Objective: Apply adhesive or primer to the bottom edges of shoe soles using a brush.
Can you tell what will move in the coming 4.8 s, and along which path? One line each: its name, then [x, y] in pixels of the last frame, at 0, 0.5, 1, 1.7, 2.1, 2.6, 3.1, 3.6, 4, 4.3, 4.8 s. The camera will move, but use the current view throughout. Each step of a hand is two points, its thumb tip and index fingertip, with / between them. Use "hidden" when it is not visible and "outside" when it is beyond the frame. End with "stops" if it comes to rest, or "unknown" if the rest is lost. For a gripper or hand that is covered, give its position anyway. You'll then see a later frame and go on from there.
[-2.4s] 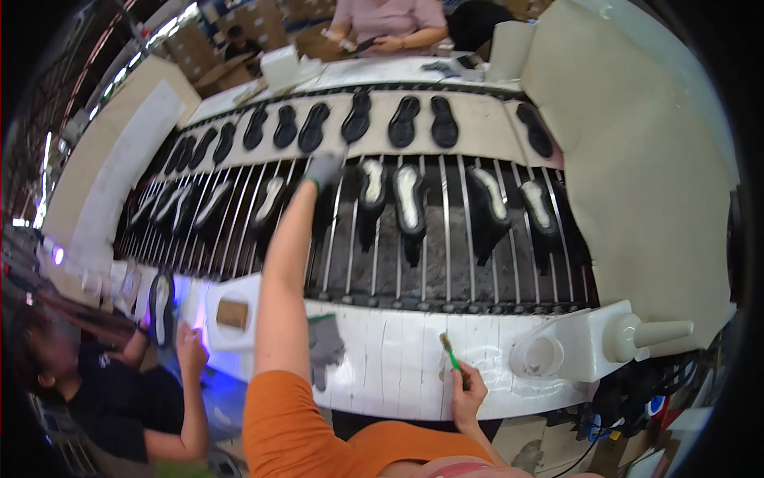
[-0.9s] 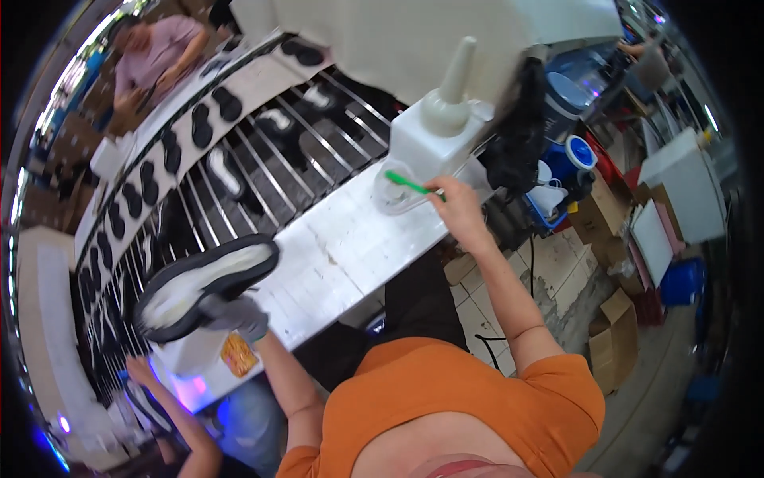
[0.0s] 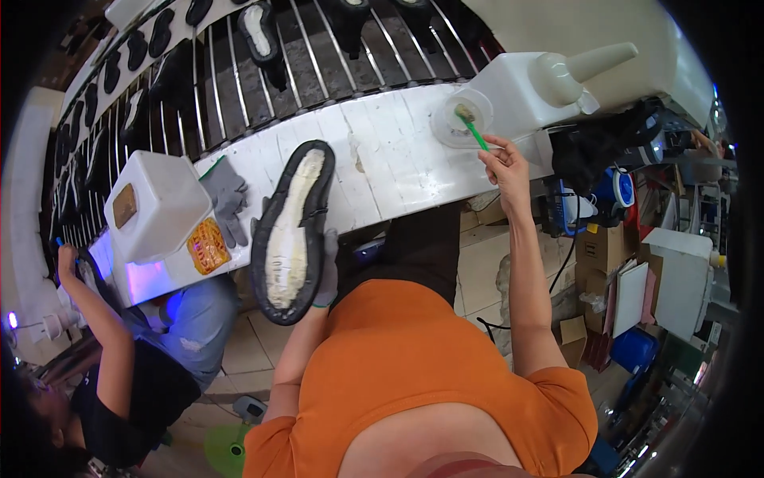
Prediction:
green brush: [474, 130] [363, 212] [368, 206] [367, 161] [365, 221] [365, 269] [356, 217] [358, 193] [469, 125] [467, 128] [411, 147]
black boot with white underside: [292, 232] [347, 233] [354, 233] [354, 231] [353, 228] [348, 224] [360, 205] [355, 164] [320, 175] [316, 203] [347, 206]
left hand: [330, 228]/[306, 206] [370, 222]/[321, 203] [372, 226]/[322, 220] [374, 222]/[320, 214] [363, 221]/[317, 209] [359, 217]/[319, 191] [370, 251]/[354, 183] [335, 206]/[348, 175] [280, 164]/[316, 153] [277, 183]/[327, 173] [299, 183]/[337, 174]
right hand: [484, 150]/[481, 142] [393, 216]/[385, 204] [391, 216]/[390, 210] [391, 168]/[395, 170] [391, 225]/[391, 222] [390, 262]/[387, 255] [390, 209]/[382, 198] [398, 171]/[396, 166] [490, 144]/[491, 143] [488, 143]/[492, 144] [442, 151]/[443, 158]

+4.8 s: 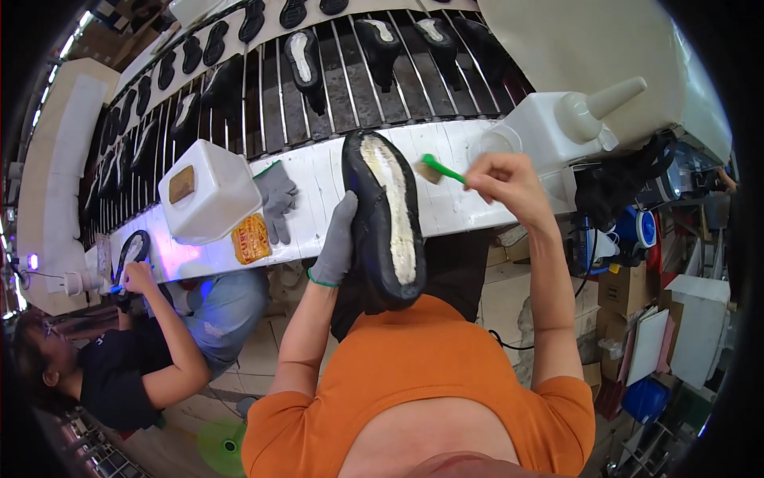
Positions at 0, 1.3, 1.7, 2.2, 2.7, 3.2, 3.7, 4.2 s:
green brush: [444, 171] [423, 173] [433, 224] [427, 217] [448, 263] [439, 243] [445, 249] [395, 192]
black boot with white underside: [384, 220] [405, 230] [398, 227] [399, 223] [412, 236] [416, 269] [409, 272] [397, 227]
left hand: [346, 192]/[379, 190] [392, 214]/[399, 189] [373, 201]/[388, 191] [368, 192]/[386, 192] [400, 184]/[423, 201] [449, 263]/[458, 250] [432, 272]/[448, 276] [392, 174]/[401, 172]
right hand: [470, 176]/[471, 183] [451, 171]/[462, 167] [462, 221]/[470, 209] [456, 221]/[462, 212] [468, 255]/[471, 242] [456, 237]/[459, 224] [460, 241]/[462, 226] [426, 190]/[433, 183]

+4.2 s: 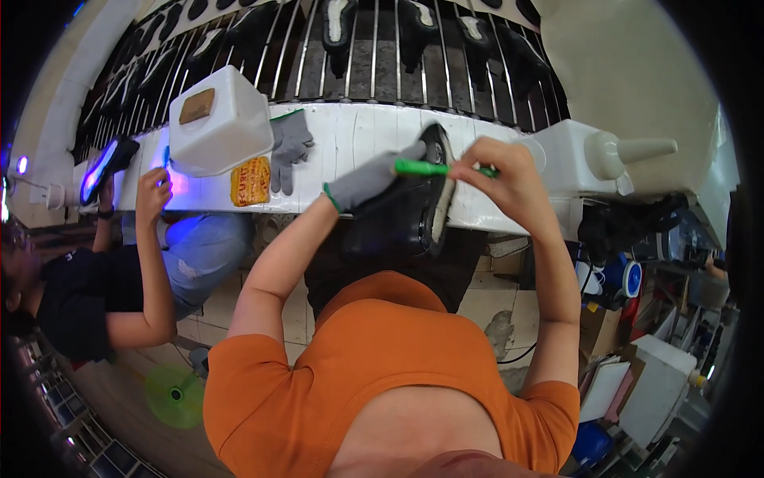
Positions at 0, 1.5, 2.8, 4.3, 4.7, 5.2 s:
green brush: [425, 168] [444, 164] [522, 177] [422, 226] [449, 178] [452, 171]
black boot with white underside: [408, 206] [285, 26] [317, 32] stops
black boot with white underside: [338, 29] [338, 29] [408, 34] [407, 211] [411, 211] [412, 214]
left hand: [421, 151]/[426, 153] [289, 45]/[265, 44] [410, 5]/[411, 12] [426, 217]/[408, 185] [430, 213]/[402, 184] [428, 213]/[399, 185]
right hand: [456, 175]/[464, 170] [453, 178]/[453, 184] [530, 203]/[535, 198] [440, 236]/[443, 226] [462, 197]/[466, 195] [468, 189]/[470, 192]

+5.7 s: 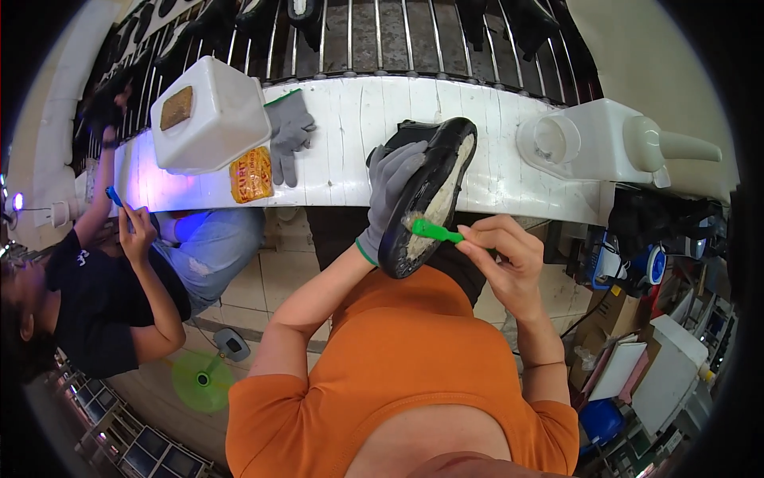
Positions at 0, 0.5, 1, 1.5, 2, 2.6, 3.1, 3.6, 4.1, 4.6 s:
green brush: [438, 232] [451, 229] [461, 170] [470, 231] [509, 193] [546, 151] [520, 120] [485, 144] [509, 56] [499, 170]
black boot with white underside: [427, 197] [434, 199] [444, 163] [419, 227] [410, 177] [366, 157] [426, 155] [441, 169] [454, 174] [445, 193]
left hand: [441, 198]/[418, 159] [443, 223]/[454, 150] [426, 213]/[450, 162] [429, 245]/[460, 194] [407, 215]/[417, 162] [327, 136]/[384, 141] [383, 118]/[418, 122] [416, 146]/[427, 120] [450, 204]/[429, 130] [437, 177]/[441, 141]
right hand: [462, 242]/[469, 236] [482, 237]/[490, 226] [508, 179]/[512, 164] [488, 249]/[493, 239] [541, 218]/[549, 202] [555, 175]/[555, 172] [541, 145]/[533, 132] [520, 166]/[520, 152] [543, 101]/[546, 96] [536, 178]/[542, 168]

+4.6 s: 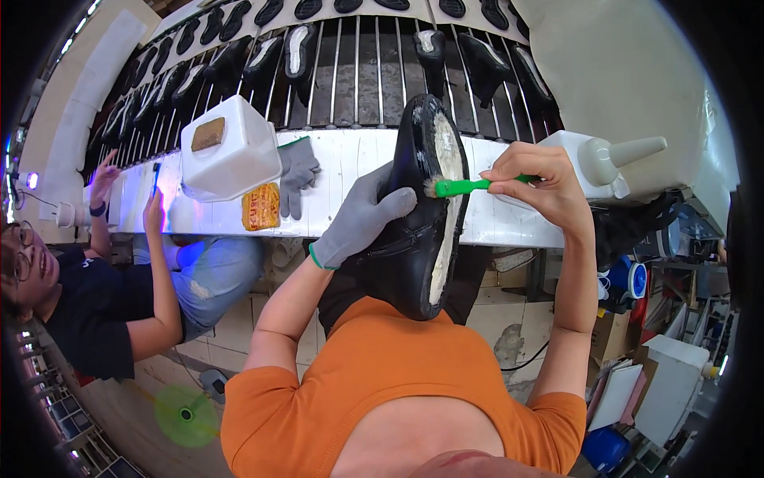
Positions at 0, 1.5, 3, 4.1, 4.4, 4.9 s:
green brush: [462, 188] [445, 251] [455, 265] [458, 197] [459, 196] [461, 188]
black boot with white underside: [423, 210] [403, 261] [406, 228] [354, 113] [356, 50] [350, 57]
left hand: [415, 194]/[420, 173] [441, 210]/[461, 217] [414, 171]/[432, 187] [347, 151]/[348, 130] [361, 87]/[331, 83] [391, 168]/[377, 144]
right hand: [491, 190]/[494, 182] [469, 244]/[465, 233] [484, 247]/[479, 234] [464, 200]/[450, 200] [464, 199]/[452, 200] [466, 190]/[455, 191]

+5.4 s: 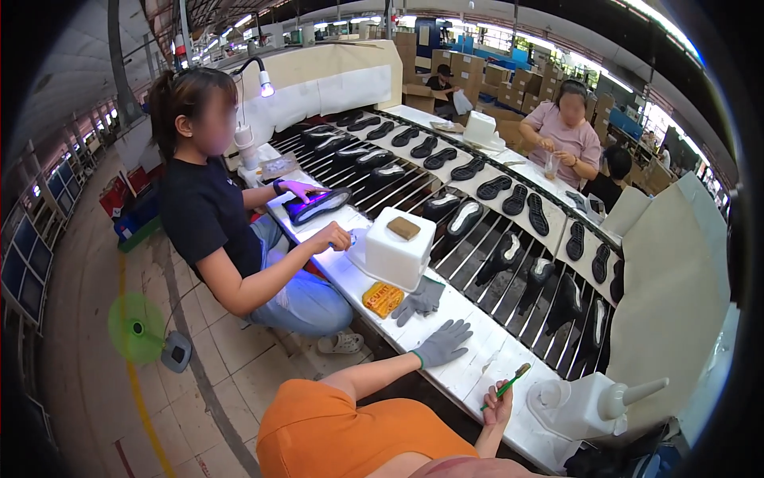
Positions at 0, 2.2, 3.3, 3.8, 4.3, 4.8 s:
left hand: [465, 352]/[470, 333] [474, 373]/[475, 369] [478, 373]/[477, 370] stops

